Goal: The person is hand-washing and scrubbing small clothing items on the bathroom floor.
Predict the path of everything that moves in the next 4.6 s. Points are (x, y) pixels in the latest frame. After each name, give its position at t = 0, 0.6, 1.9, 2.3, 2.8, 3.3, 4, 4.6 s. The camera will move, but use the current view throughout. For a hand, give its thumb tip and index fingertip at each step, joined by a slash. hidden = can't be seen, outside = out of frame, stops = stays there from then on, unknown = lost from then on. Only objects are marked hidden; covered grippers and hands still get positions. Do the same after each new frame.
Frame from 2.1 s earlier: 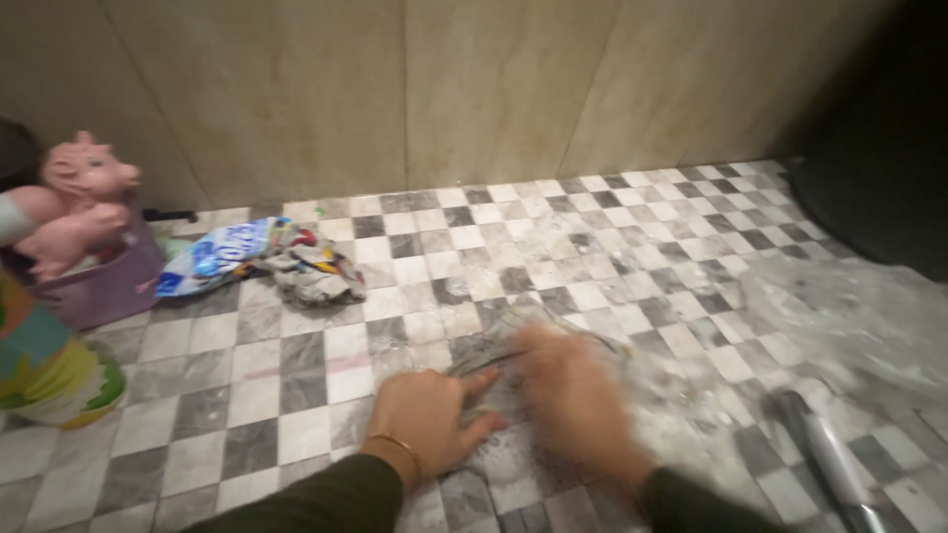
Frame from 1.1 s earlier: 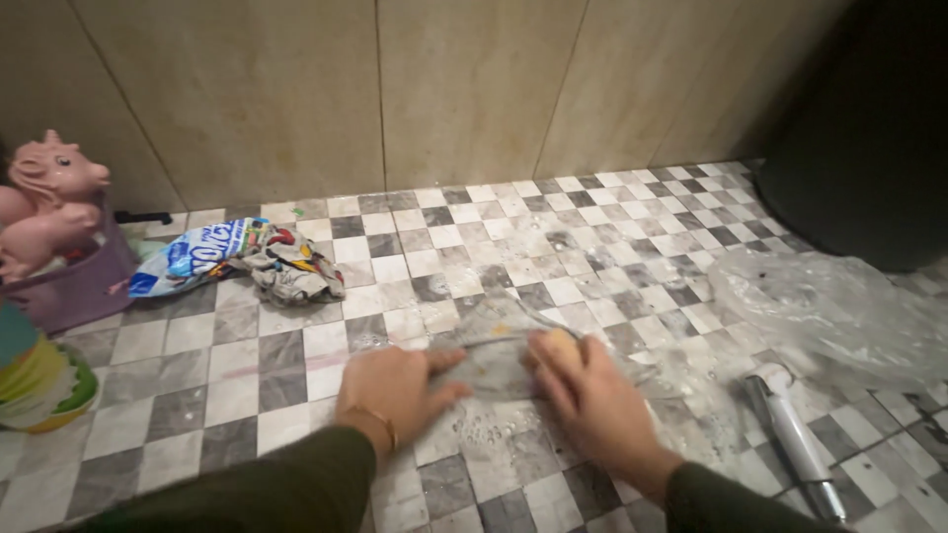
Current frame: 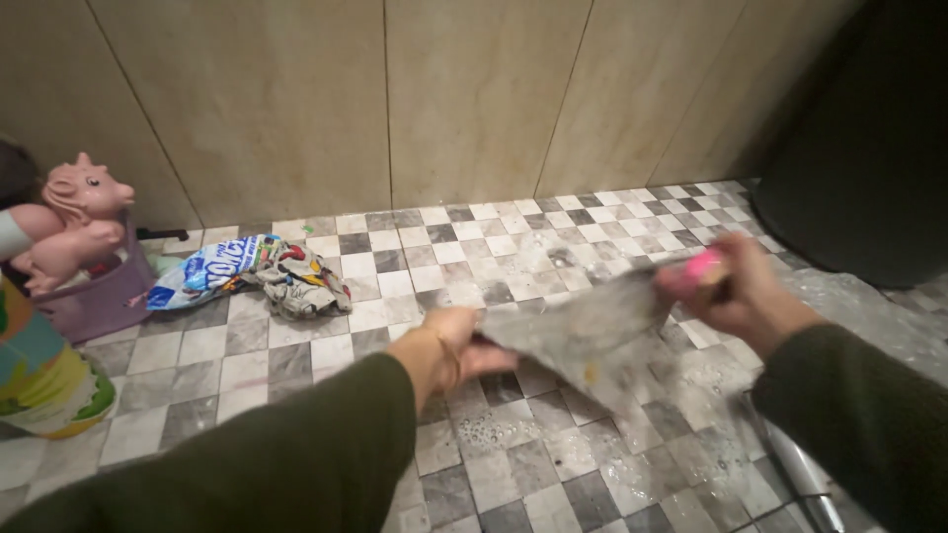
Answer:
gray bib with yellow spots: (590, 343) (546, 383) (561, 352) (571, 344) (569, 342) (509, 357) (569, 356) (564, 356)
pink scrub brush: (696, 275) (620, 323) (431, 345) (462, 324) hidden hidden (485, 349) hidden
left hand: (482, 311)/(497, 316) (438, 377)/(427, 375) (400, 362)/(393, 360) (398, 369)/(387, 373) (390, 372)/(386, 371) (387, 378)/(382, 377) (387, 378)/(383, 378) (470, 382)/(479, 381)
right hand: (706, 241)/(681, 263) (601, 314)/(605, 315) (422, 371)/(414, 342) (458, 320)/(454, 331) (466, 342)/(463, 357) (523, 333)/(536, 368) (465, 355)/(468, 373) (628, 356)/(620, 360)

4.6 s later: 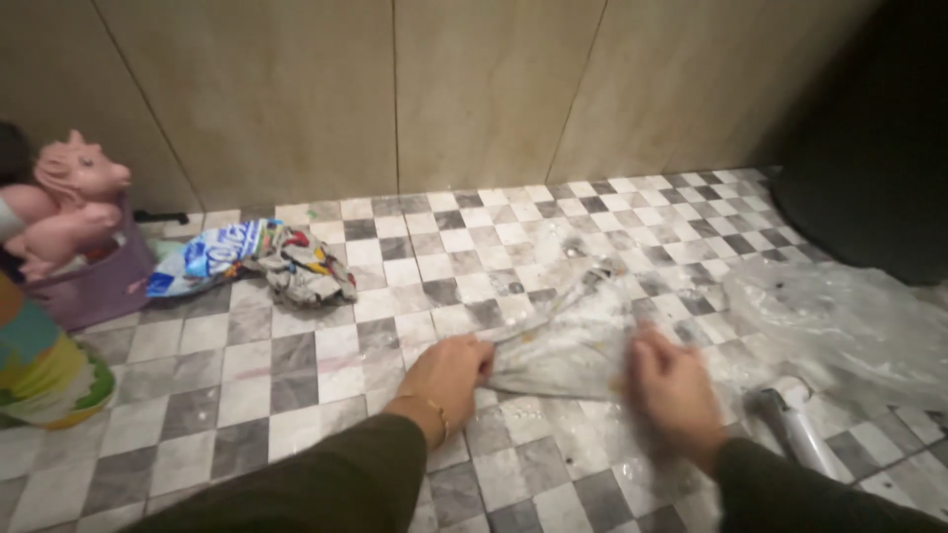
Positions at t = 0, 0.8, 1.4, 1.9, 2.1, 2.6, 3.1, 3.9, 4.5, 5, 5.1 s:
gray bib with yellow spots: (570, 348) (518, 344) (447, 358) (475, 385) (462, 380) (458, 376) (452, 370) (506, 349) (511, 326) (522, 345) (499, 342)
pink scrub brush: hidden hidden hidden (495, 317) (495, 318) (496, 322) (496, 326) (594, 370) (565, 357) hidden hidden
left hand: (471, 375)/(480, 374) (505, 392)/(512, 391) (504, 438)/(490, 407) (463, 407)/(433, 347) (454, 400)/(407, 316) (462, 411)/(372, 313) (468, 408)/(375, 307) (445, 285)/(440, 284) (474, 393)/(474, 390) (444, 410)/(440, 406) (462, 419)/(448, 388)
right hand: (637, 346)/(629, 350) (633, 292)/(633, 282) (513, 344)/(511, 332) (491, 292)/(503, 296) (515, 320)/(524, 332) (507, 321)/(510, 314) (476, 339)/(475, 338) (568, 321)/(598, 304) (561, 306)/(574, 304) (655, 284)/(662, 303) (569, 293)/(578, 297)

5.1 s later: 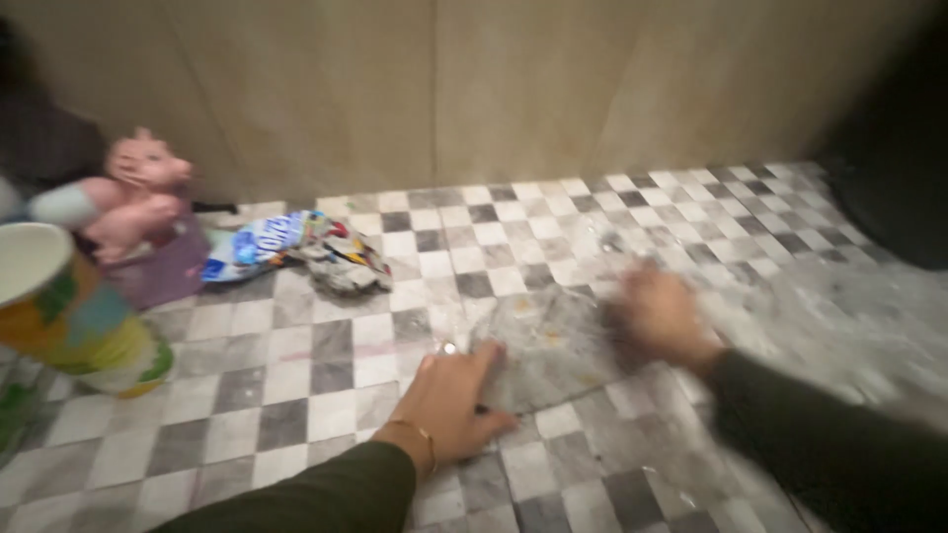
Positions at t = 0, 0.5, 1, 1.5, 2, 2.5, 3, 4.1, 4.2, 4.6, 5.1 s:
gray bib with yellow spots: (551, 348) (543, 346) (575, 350) (507, 338) (661, 298) (773, 270) hidden hidden hidden hidden hidden
colorful cartoon-print cloth: (344, 258) (344, 258) (344, 258) (441, 318) (685, 314) (798, 271) (727, 305) (732, 330) (734, 331) (735, 319) (756, 310)
pink scrub brush: hidden hidden (630, 299) (581, 248) stops
white handheld sprayer with hose: (885, 435) (885, 435) (885, 435) (885, 435) (885, 435) (885, 435) outside outside outside outside outside
left hand: (511, 423)/(498, 391) (510, 389)/(515, 390) (492, 348)/(498, 343) (450, 274)/(450, 271) (670, 243)/(626, 259) (772, 204)/(731, 232) (726, 254)/(678, 241) (684, 293)/(688, 283) (688, 289)/(687, 282) (683, 279)/(673, 284) (722, 251)/(722, 257)
right hand: (621, 300)/(630, 305) (581, 292)/(586, 312) (662, 260)/(652, 277) (564, 303)/(558, 314) (679, 252)/(667, 253) (812, 207)/(779, 245) (832, 411)/(896, 421) (882, 229)/(850, 308) (860, 244)/(837, 316) (855, 252)/(830, 324) (865, 233)/(838, 304)

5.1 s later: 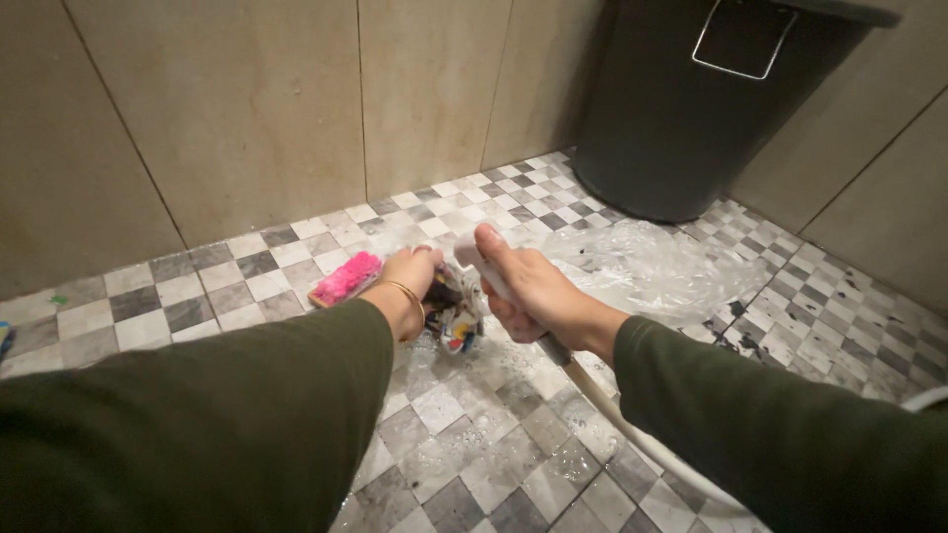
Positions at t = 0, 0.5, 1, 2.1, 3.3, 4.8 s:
colorful cartoon-print cloth: (452, 308) (441, 288) (432, 329) (409, 258) (404, 296) (412, 308)
white handheld sprayer with hose: (493, 277) (517, 254) (473, 348) (482, 295) (452, 334) (474, 367)
left hand: (443, 255)/(447, 259) (428, 196)/(416, 174) (429, 334)/(398, 303) (420, 190)/(419, 173) (339, 257)/(332, 283) (402, 288)/(385, 301)
right hand: (486, 225)/(493, 288) (521, 199)/(520, 267) (464, 318)/(487, 380) (474, 266)/(489, 327) (423, 343)/(455, 382) (438, 368)/(480, 401)

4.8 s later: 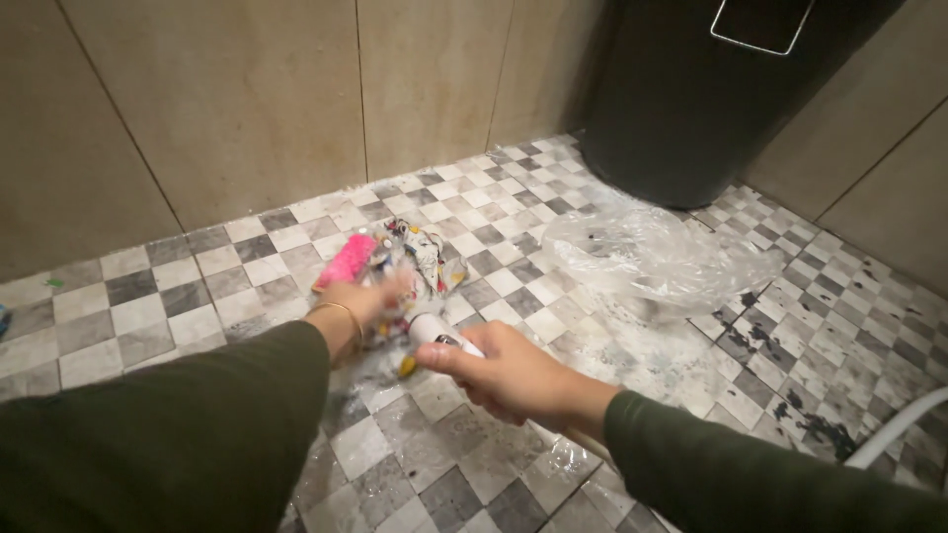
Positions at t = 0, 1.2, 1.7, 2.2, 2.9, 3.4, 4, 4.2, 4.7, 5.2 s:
colorful cartoon-print cloth: (407, 289) (412, 284) (389, 315) (379, 315) (384, 255) (365, 306) (307, 292) (329, 289) (338, 317) (352, 312)
white handheld sprayer with hose: (449, 343) (451, 329) (439, 328) (420, 342) (420, 342) (420, 342) (420, 342) (441, 345) (205, 361) (291, 360)
left hand: (397, 268)/(381, 281) (412, 305)/(384, 251) (394, 269)/(401, 279) (354, 227)/(388, 252) (373, 233)/(401, 244) (337, 240)/(350, 263) (248, 250)/(248, 272) (286, 238)/(333, 259) (321, 286)/(334, 290) (348, 258)/(354, 263)
right hand: (426, 347)/(469, 382) (423, 356)/(462, 375) (418, 348)/(456, 373) (447, 313)/(475, 284) (356, 248)/(376, 263) (351, 246)/(363, 257) (435, 306)/(484, 298) (463, 376)/(504, 355) (358, 335)/(417, 362) (375, 342)/(422, 376)

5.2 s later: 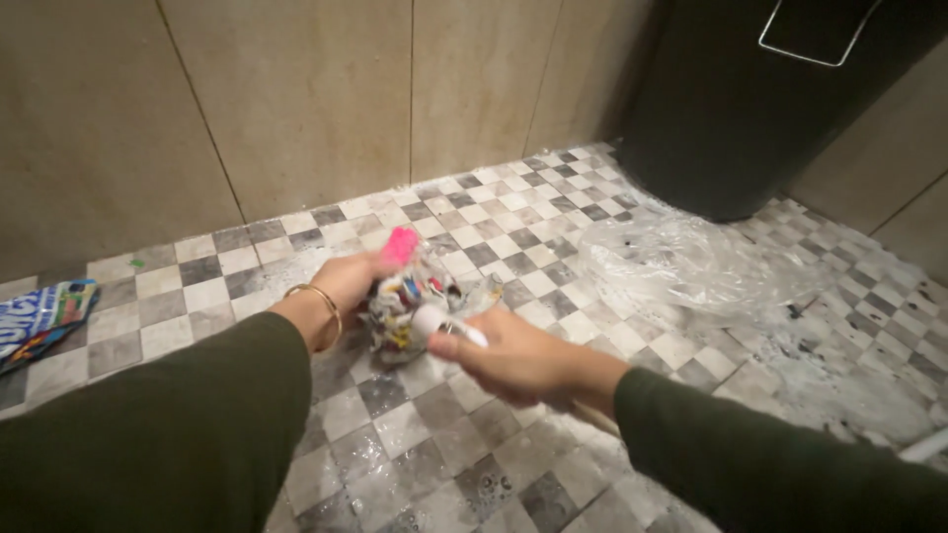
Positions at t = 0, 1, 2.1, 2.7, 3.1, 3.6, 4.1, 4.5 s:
colorful cartoon-print cloth: (406, 311) (416, 320) (405, 295) (381, 329) (388, 332) (372, 289) (379, 291) (377, 303)
white handheld sprayer with hose: (452, 327) (478, 317) (413, 321) (362, 301) (390, 290) (411, 282) (417, 291) (392, 316)
left hand: (405, 260)/(409, 265) (411, 301)/(415, 289) (400, 331)/(364, 289) (378, 300)/(370, 279) (395, 317)/(366, 306) (379, 218)/(360, 214) (370, 248)/(345, 244) (349, 290)/(352, 317)
right hand: (434, 338)/(475, 373) (446, 322)/(485, 366) (437, 310)/(488, 355) (407, 301)/(472, 354) (411, 287)/(474, 343) (417, 282)/(483, 336) (423, 302)/(482, 349) (383, 341)/(445, 377)

